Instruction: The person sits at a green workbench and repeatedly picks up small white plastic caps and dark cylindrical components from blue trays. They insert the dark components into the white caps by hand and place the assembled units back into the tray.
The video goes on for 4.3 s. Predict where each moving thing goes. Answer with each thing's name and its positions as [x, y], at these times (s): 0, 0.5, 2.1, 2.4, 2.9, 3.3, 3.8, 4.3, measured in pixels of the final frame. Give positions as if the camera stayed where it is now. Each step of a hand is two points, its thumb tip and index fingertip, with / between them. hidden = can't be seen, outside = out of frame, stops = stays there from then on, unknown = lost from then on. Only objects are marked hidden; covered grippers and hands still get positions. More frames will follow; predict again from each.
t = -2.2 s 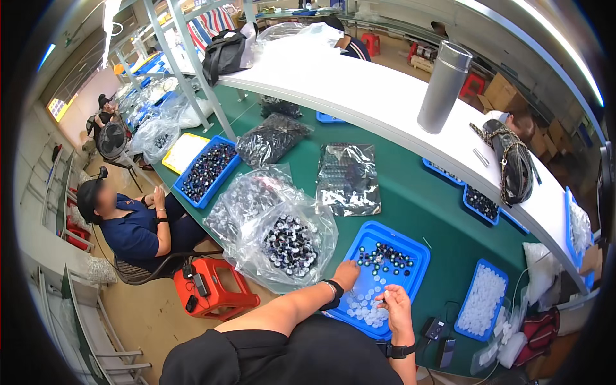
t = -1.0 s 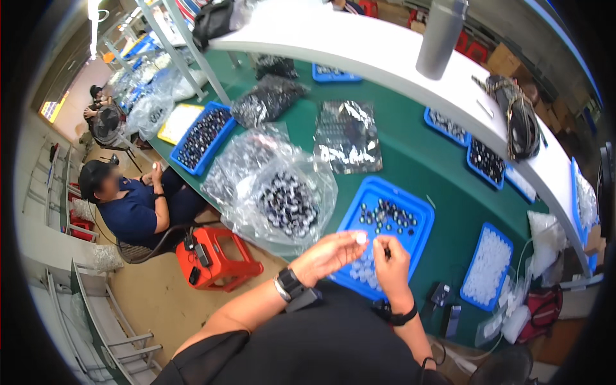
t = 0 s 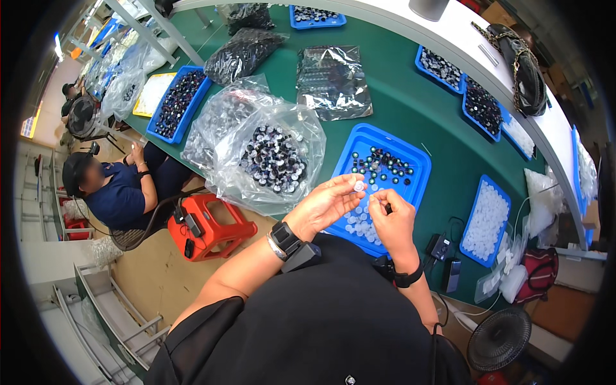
left hand: [352, 180]/[360, 178] [353, 182]/[361, 180] [354, 190]/[361, 187] stops

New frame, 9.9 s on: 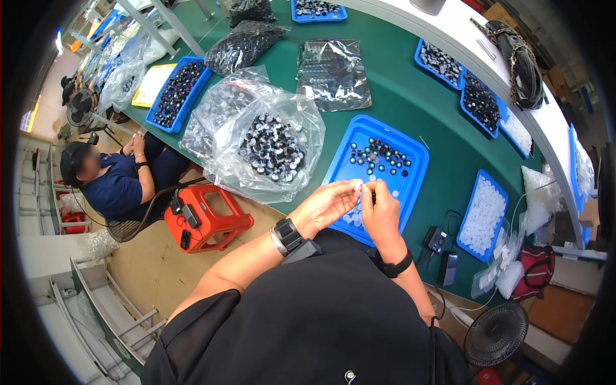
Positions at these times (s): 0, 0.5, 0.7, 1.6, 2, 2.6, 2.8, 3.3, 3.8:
left hand: [351, 183]/[358, 183] [351, 183]/[356, 182] [353, 185]/[357, 184] [359, 195]/[354, 174] [360, 201]/[355, 191] [361, 197]/[356, 186] [353, 186]/[357, 192] [362, 196]/[361, 187] [361, 197]/[360, 193]

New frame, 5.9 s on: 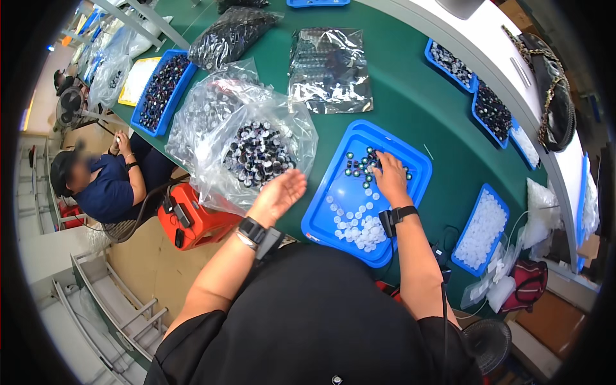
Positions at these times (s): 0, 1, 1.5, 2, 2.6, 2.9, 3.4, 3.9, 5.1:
white plastic cap: hidden hidden [370, 218] [363, 218] [354, 217] [337, 205] [349, 219] [342, 219] [340, 220]
dark cylindrical component: hidden [379, 205] [380, 207] [368, 210] [359, 226] [367, 224] [377, 240] [370, 242] [364, 239]
handful of dark cylindrical components: [381, 164] [362, 203] stops
left hand: [287, 170]/[297, 173] [351, 212]/[351, 209] [372, 220]/[371, 217] [366, 219]/[368, 215] [355, 216]/[357, 219] [332, 200]/[345, 197] [342, 215]/[353, 211] [337, 202]/[351, 220] [337, 207]/[352, 219]
right hand: [376, 170]/[380, 157] [381, 208]/[385, 204] [383, 207]/[399, 187] [373, 208]/[368, 204] [360, 227]/[357, 229] [368, 224]/[365, 223] [364, 232]/[366, 230] [356, 235]/[356, 234] [353, 234]/[354, 231]

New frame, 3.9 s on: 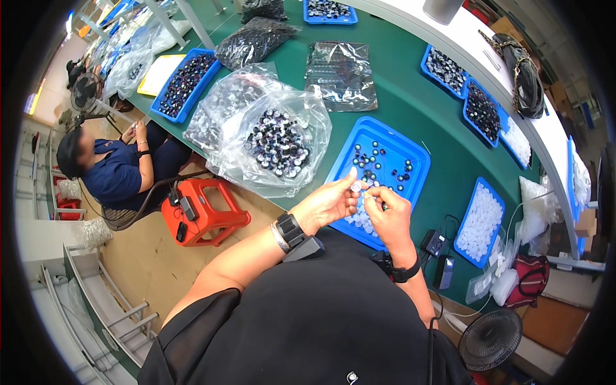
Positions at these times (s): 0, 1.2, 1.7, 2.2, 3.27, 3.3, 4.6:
left hand: [352, 169]/[364, 187] [351, 177]/[364, 188] [352, 178]/[362, 188] [351, 178]/[361, 189] [361, 182]/[362, 195] [362, 181]/[363, 195] [355, 181]/[359, 187]

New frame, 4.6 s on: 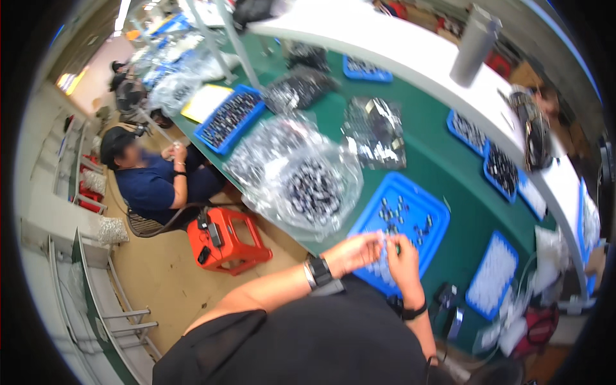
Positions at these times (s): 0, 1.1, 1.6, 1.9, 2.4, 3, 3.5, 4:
left hand: [379, 233]/[383, 238] [380, 234]/[383, 241] [383, 238]/[387, 241] [388, 242]/[390, 242] [388, 247]/[389, 239] [387, 239]/[391, 241] [389, 243]/[389, 240] [389, 246]/[389, 243]
right hand: [390, 242]/[391, 244] [390, 245]/[389, 247] [388, 243]/[387, 245] [389, 245]/[389, 244] [388, 241]/[388, 239] [400, 236]/[402, 236] [396, 235]/[394, 236] [394, 237]/[394, 242]

